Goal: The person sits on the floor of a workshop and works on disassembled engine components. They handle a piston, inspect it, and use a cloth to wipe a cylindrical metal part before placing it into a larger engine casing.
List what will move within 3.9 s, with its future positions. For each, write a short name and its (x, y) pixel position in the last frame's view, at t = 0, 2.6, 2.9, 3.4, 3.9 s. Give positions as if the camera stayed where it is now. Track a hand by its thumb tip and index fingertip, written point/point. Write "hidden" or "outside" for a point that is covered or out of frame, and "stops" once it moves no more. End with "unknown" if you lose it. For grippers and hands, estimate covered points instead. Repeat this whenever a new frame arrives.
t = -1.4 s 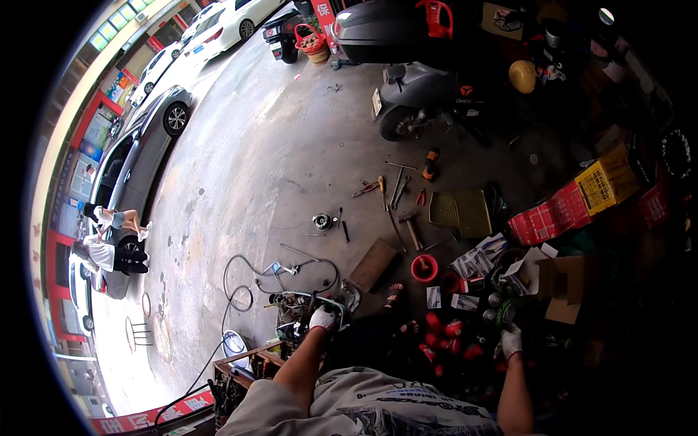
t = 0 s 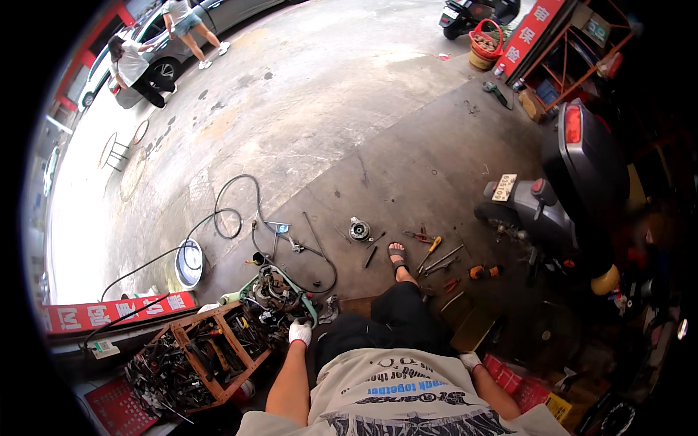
bunch of long metal rods: hidden (327, 254) (319, 254) (270, 331) (237, 323)
left hand: (309, 321)/(308, 320) (336, 255)/(339, 259) (327, 262)/(326, 267) (285, 327)/(287, 331) (241, 319)/(244, 318)
right hand: (461, 354)/(456, 356) (350, 258)/(347, 258) (333, 243)/(329, 242) (302, 236)/(293, 236) (310, 234)/(307, 230)

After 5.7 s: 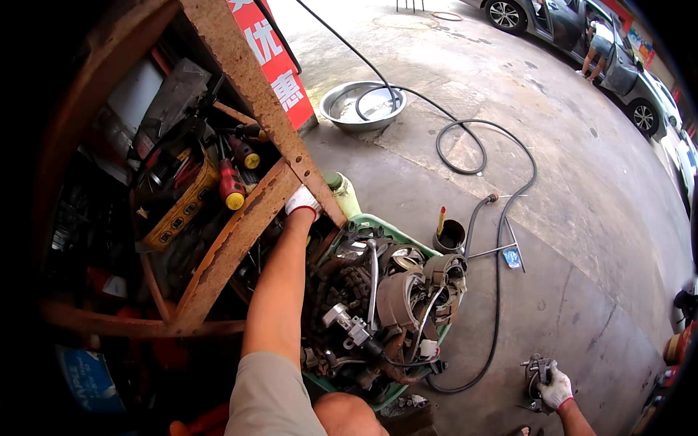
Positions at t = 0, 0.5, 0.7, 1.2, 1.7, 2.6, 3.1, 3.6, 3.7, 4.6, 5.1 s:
metal air spray gun: (538, 370) (542, 354) (559, 352) (517, 313) (543, 369) (557, 409) (552, 426) outside outside hidden hidden
thin brake rod: (526, 405) (526, 405) (526, 405) (526, 405) (526, 405) (526, 405) (518, 404) (520, 423) (532, 420) hidden hidden
left hand: (313, 186)/(306, 174) (308, 203)/(311, 194) (293, 190)/(294, 181) (438, 285)/(434, 241) (197, 290)/(187, 244) (169, 218)/(181, 195) (264, 307)/(255, 270) outside outside outside (124, 344)/(134, 346)
right hand: (540, 385)/(545, 377) (540, 372)/(547, 370) (550, 368)/(555, 369) (532, 339)/(542, 320) (488, 319)/(489, 304) (560, 387)/(559, 386) (533, 408)/(537, 401) (532, 430)/(535, 424) (540, 432)/(543, 425) (516, 431)/(519, 430) (498, 336)/(497, 327)

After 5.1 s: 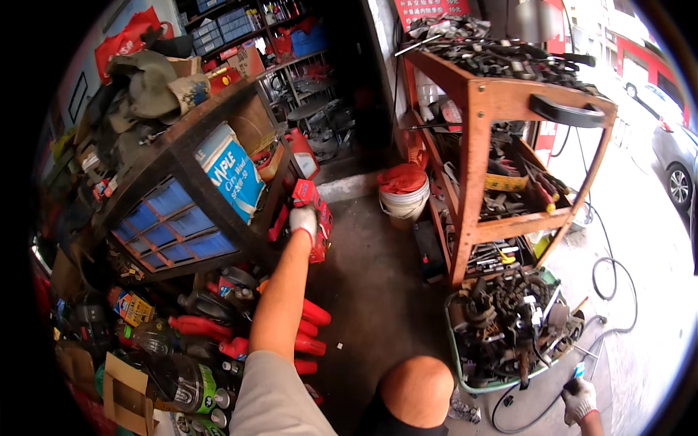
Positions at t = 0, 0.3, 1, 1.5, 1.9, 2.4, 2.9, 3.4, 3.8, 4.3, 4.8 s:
metal air spray gun: hidden hidden hidden hidden hidden (518, 388) (523, 388) (587, 424) hidden hidden outside
piece of sandpaper: hidden hidden hidden hidden hidden hidden hidden (408, 138) (405, 179) (595, 294) (605, 337)
left hand: (312, 203)/(317, 212) (276, 167)/(274, 175) (265, 179)/(261, 178) (285, 155)/(288, 152) (450, 177)/(450, 162) (477, 185)/(472, 176) (475, 185)/(474, 174) (419, 139)/(417, 130) (418, 184)/(415, 171) (600, 307)/(594, 296) (603, 345)/(602, 339)
right hand: (565, 393)/(567, 387) (582, 372)/(585, 365) (564, 392)/(566, 392) (562, 268)/(564, 265) (498, 277)/(503, 271) (518, 377)/(518, 373) (523, 377)/(524, 374) (594, 402)/(593, 399) outside unknown

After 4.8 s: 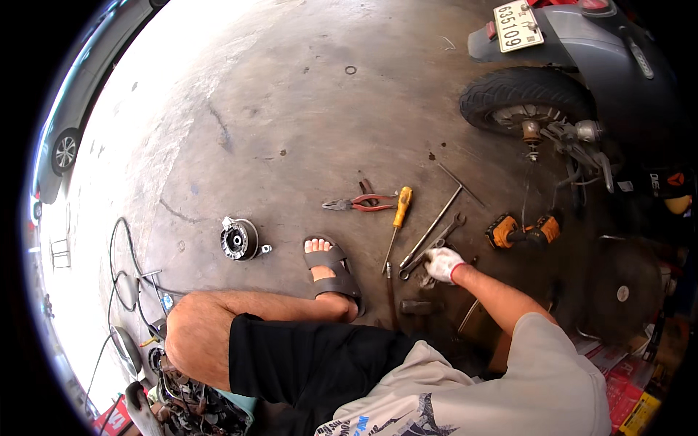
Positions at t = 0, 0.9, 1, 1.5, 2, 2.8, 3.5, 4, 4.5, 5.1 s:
round drum brake assembly: (240, 240) (240, 240) (240, 240) (240, 240) (240, 240) (252, 232) stops
metal air spray gun: (428, 278) (421, 293) (419, 292) (401, 286) stops
piece of sandpaper: (135, 395) (86, 306) (94, 300) (198, 243) (228, 264) (268, 202) (267, 215) (259, 212) (254, 225) (257, 215)
left hand: (136, 389)/(136, 384) (92, 308)/(92, 303) (99, 302)/(100, 296) (205, 241)/(206, 237) (227, 254)/(232, 258) (260, 244)/(240, 232) (264, 248)/(245, 230) (264, 246)/(246, 227) (260, 240)/(247, 226) (262, 241)/(246, 225)
right hand: (425, 263)/(426, 257) (424, 285)/(425, 280) (421, 285)/(422, 280) (413, 280)/(424, 267) (379, 193)/(387, 185) (274, 207)/(265, 198) (275, 219)/(262, 211) (270, 216)/(256, 212) (261, 231)/(246, 226) (270, 226)/(249, 217)

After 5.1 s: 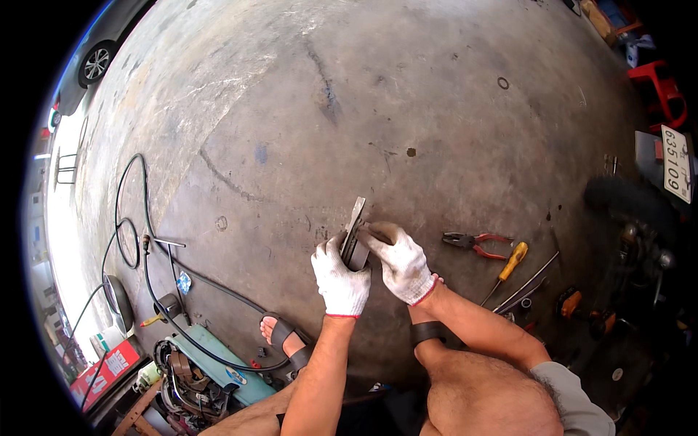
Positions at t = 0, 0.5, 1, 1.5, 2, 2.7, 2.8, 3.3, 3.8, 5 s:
round drum brake assembly: (353, 246) (354, 245) (370, 237) (361, 234) (363, 228) (363, 226) (367, 226) (361, 227) (363, 226) (359, 239)
piece of sandpaper: (371, 232) (372, 227) (385, 218) (374, 241) (384, 224) (385, 223) (374, 244) (375, 232) (377, 238) (383, 233)
left hand: (358, 258)/(342, 234) (359, 261)/(341, 235) (374, 258)/(354, 225) (366, 247)/(355, 220) (365, 242)/(357, 216) (367, 242)/(357, 216) (365, 242)/(357, 217) (365, 240)/(356, 215) (364, 241)/(354, 216) (360, 254)/(345, 225)
right hand: (384, 251)/(363, 234) (383, 239)/(367, 224) (395, 229)/(380, 215) (391, 252)/(368, 236) (394, 241)/(372, 224) (395, 240)/(373, 223) (389, 248)/(367, 233) (390, 242)/(366, 227) (391, 246)/(370, 229) (378, 235)/(368, 226)

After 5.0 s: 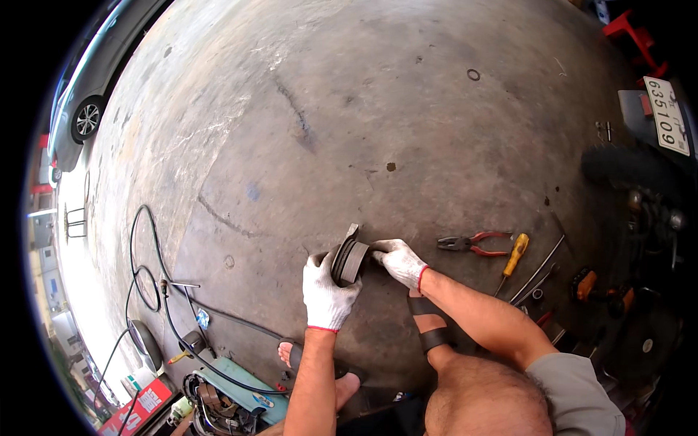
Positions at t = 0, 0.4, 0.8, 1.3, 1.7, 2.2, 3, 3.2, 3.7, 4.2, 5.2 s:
round drum brake assembly: (350, 261) (344, 264) (342, 269) (347, 217) (353, 223) (354, 234) (353, 236) (353, 243) (352, 235) (352, 226) (357, 232)
piece of sandpaper: (376, 250) (353, 249) (363, 237) (379, 200) (377, 208) (377, 224) (374, 228) (372, 233) (370, 229) (371, 225) (378, 218)
left hand: (355, 274)/(336, 249) (352, 278)/(333, 251) (357, 293)/(315, 274) (361, 247)/(308, 221) (354, 240)/(330, 224) (355, 252)/(337, 223) (355, 252)/(338, 229) (354, 256)/(337, 233) (356, 249)/(340, 226) (356, 238)/(342, 222) (357, 244)/(336, 223)
right hand: (372, 252)/(362, 244) (363, 268)/(346, 251) (368, 257)/(357, 241) (382, 208)/(377, 196) (381, 216)/(374, 204) (376, 235)/(368, 219) (376, 238)/(368, 222) (376, 243)/(369, 227) (374, 239)/(365, 222) (378, 237)/(367, 219) (387, 225)/(379, 210)

